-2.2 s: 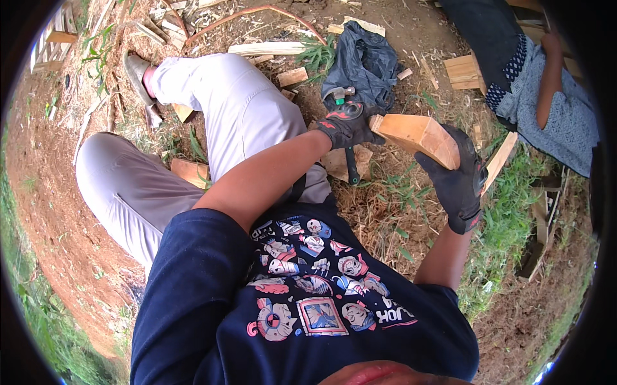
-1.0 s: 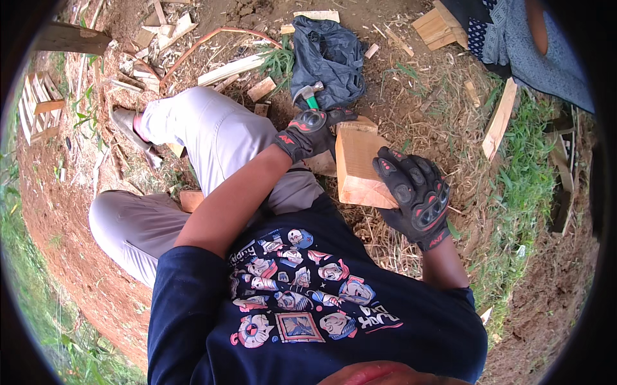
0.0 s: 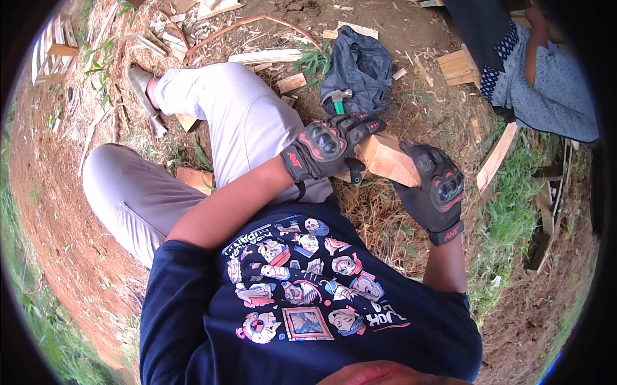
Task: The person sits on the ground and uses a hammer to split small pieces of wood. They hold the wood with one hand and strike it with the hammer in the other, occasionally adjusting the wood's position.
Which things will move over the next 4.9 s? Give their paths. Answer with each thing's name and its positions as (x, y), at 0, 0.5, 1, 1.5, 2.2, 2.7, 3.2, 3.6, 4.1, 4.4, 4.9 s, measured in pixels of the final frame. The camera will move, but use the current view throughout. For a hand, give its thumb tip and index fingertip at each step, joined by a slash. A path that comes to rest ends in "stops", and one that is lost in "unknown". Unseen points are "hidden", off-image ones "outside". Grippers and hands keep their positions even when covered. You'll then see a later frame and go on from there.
wooden block with nailed end: (376, 131) (378, 132) (378, 129) (372, 129) (327, 111) (203, 189) (208, 180) (217, 179) (219, 185) (209, 193) (215, 189)
plain orange-brown wooden block: (389, 160) (372, 162) (368, 161) (359, 157) (268, 34) (142, 106) (125, 107) (130, 103) (132, 105) (130, 104) (139, 100)
left hand: (357, 160)/(374, 122) (356, 164)/(368, 128) (356, 170)/(363, 128) (348, 160)/(359, 135) (248, 44)/(261, 38) (136, 119)/(136, 97) (108, 112)/(105, 104) (122, 111)/(99, 105) (129, 112)/(102, 107) (129, 110)/(101, 105) (137, 103)/(105, 102)
right hand: (399, 178)/(406, 143) (378, 169)/(399, 135) (381, 160)/(392, 138) (371, 159)/(385, 132) (338, 85)/(336, 73) (190, 161)/(179, 148) (207, 129)/(193, 134) (202, 129)/(194, 140) (199, 131)/(183, 151) (193, 133)/(170, 164) (197, 128)/(174, 160)

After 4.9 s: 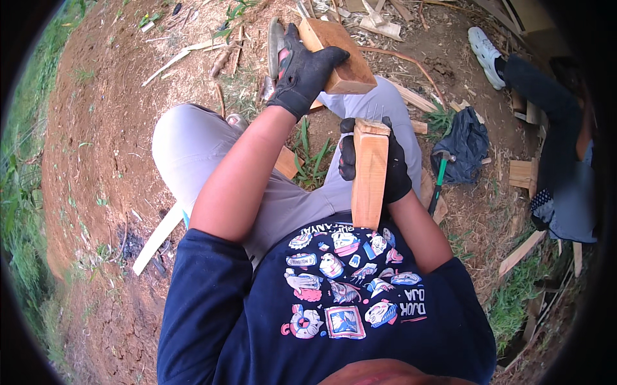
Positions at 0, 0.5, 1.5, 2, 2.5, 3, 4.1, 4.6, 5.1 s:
wooden block with nailed end: (369, 175) (373, 174) (365, 181) (362, 180) (351, 182) (342, 180) (343, 177) (407, 149) (480, 213)
plain orange-brown wooden block: (337, 56) (341, 57) (354, 64) (354, 63) (323, 58) (318, 53) (320, 49) (316, 56) (378, 108)
left hand: (344, 58)/(291, 29) (350, 57)/(297, 28) (353, 69)/(335, 25) (347, 65)/(348, 35) (295, 28)/(336, 43) (291, 26)/(334, 41) (288, 20)/(329, 28) (300, 30)/(315, 37) (394, 85)/(394, 90)
right hand: (387, 119)/(344, 127) (388, 118)/(349, 127) (383, 142)/(369, 136) (376, 143)/(369, 136) (384, 163)/(378, 136) (355, 169)/(345, 145) (338, 160)/(352, 125) (446, 143)/(407, 118) (502, 224)/(494, 212)

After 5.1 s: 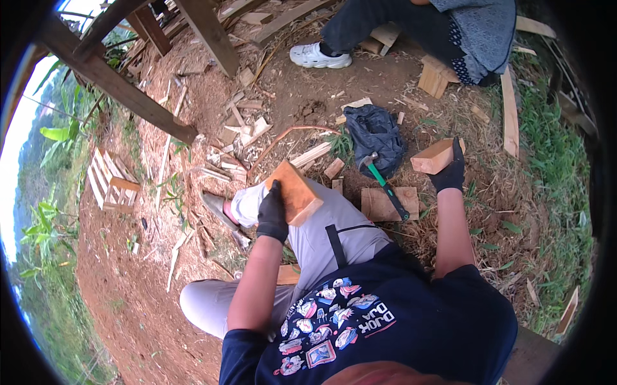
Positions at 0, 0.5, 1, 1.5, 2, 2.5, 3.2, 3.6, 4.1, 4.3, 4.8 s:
wooden block with nailed end: (436, 156) (431, 149) (278, 211) (271, 205) (297, 220) (301, 218) (304, 215) (308, 212) stops
plain orange-brown wooden block: (294, 193) (404, 138) stops
green-handled claw hammer: (383, 183) (383, 183) (383, 183) (377, 173) (387, 169) (335, 184) (350, 179) (346, 179) (351, 185) (341, 178) (353, 180)
left hand: (277, 177)/(286, 175) (330, 185)/(333, 184) (299, 224)/(264, 192) (291, 218)/(252, 194) (301, 239)/(284, 201) (296, 226)/(289, 201) (297, 224)/(294, 195) (303, 221)/(298, 194) stops
right hand: (457, 138)/(445, 138) (450, 134)/(435, 129) (264, 209)/(267, 192) (362, 191)/(373, 180) (390, 183)/(392, 182) (342, 205)/(340, 195) (359, 200)/(353, 185) (355, 199)/(348, 182) (363, 203)/(355, 191) (364, 185)/(350, 175) (362, 199)/(355, 185)

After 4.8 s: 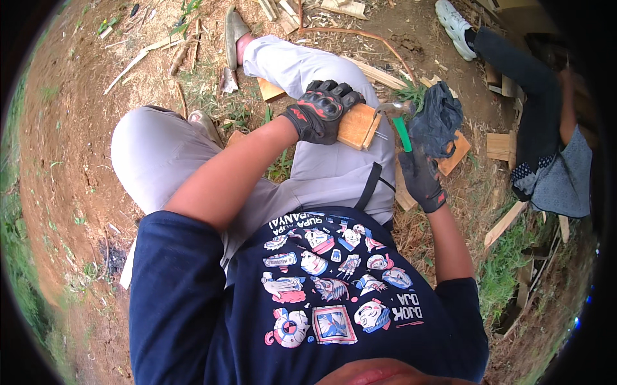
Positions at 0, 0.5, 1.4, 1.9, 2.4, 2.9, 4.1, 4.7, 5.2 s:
wooden block with nailed end: (353, 124) (355, 126) (355, 122) (350, 119) (354, 117) (351, 118) (348, 102) (322, 61) (326, 74)
green-handled claw hammer: (404, 137) (407, 135) (403, 138) (398, 140) (399, 138) (399, 135) (429, 126) (416, 39) (448, 74)
small thin wood strip: hidden hidden hidden hidden hidden hidden (381, 102) (350, 46) (359, 64)
left hand: (338, 130)/(359, 102) (338, 129)/(362, 101) (338, 122)/(363, 99) (328, 124)/(356, 100) (324, 123)/(356, 99) (322, 127)/(354, 97) (338, 131)/(349, 79) (324, 99)/(309, 40) (322, 111)/(322, 49)
right hand: (400, 159)/(405, 143) (403, 153)/(405, 149) (410, 156)/(414, 143) (399, 151)/(403, 138) (393, 149)/(396, 141) (411, 157)/(416, 144) (403, 125)/(402, 123) (375, 48)/(376, 65) (407, 74)/(406, 80)

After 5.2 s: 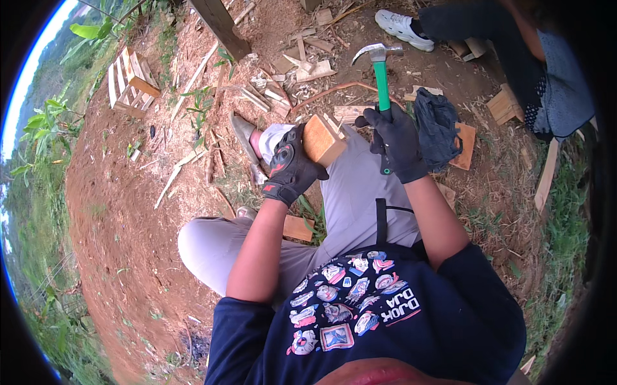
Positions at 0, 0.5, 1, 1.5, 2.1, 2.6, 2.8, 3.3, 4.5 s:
wooden block with nailed end: (322, 141) (337, 161) (381, 198) (375, 199) stops
green-handled claw hammer: (384, 98) (464, 123) (453, 138) (415, 145) (442, 152) (459, 185) (469, 184) (453, 186) (466, 183)
small thin wood strip: (335, 125) (428, 123) (411, 144) (387, 164) (379, 155) hidden hidden hidden (411, 184)
left hand: (325, 176)/(303, 127) (336, 188)/(329, 142) (389, 215)/(383, 167) (374, 167)/(371, 162) (367, 164)/(367, 154) (401, 184)/(399, 177) (394, 184)/(391, 175) (398, 181)/(396, 181) (398, 183)/(395, 184)
right hand: (367, 114)/(370, 118) (436, 131)/(443, 134) (419, 156)/(424, 148) (400, 169)/(400, 154) (442, 174)/(440, 161) (453, 204)/(456, 189) (455, 207)/(460, 190) (447, 209)/(450, 193) (456, 211)/(459, 193)

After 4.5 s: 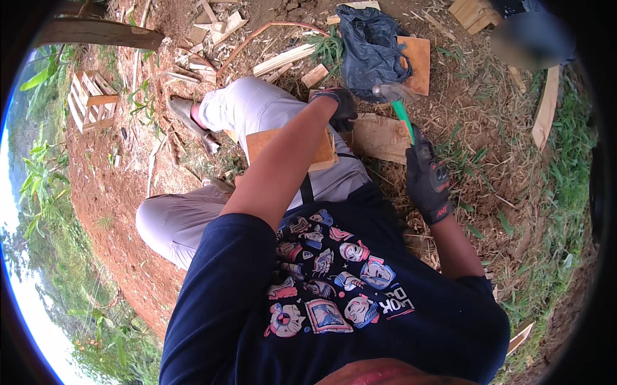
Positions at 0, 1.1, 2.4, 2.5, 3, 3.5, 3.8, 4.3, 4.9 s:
green-handled claw hammer: (405, 122) (405, 116) (425, 116) (382, 132) (395, 116) (406, 136) (414, 153) hidden hidden
small thin wood strip: (364, 117) (369, 119) (367, 115) (364, 118) (364, 115) (380, 80) (317, 63) (146, 110) (135, 150)
left hand: (347, 119)/(345, 120) (340, 117)/(346, 117) (340, 126)/(344, 118) (342, 125)/(345, 118) (360, 108)/(353, 117) (362, 74)/(371, 84) (299, 83)/(303, 87) (161, 120)/(162, 106) (112, 141)/(126, 138)
right hand: (409, 153)/(411, 130) (407, 146)/(413, 124) (409, 147)/(418, 126) (397, 152)/(401, 133) (403, 145)/(405, 128) (392, 110)/(400, 100) (306, 84)/(308, 79) (147, 124)/(152, 139) (114, 141)/(132, 142)

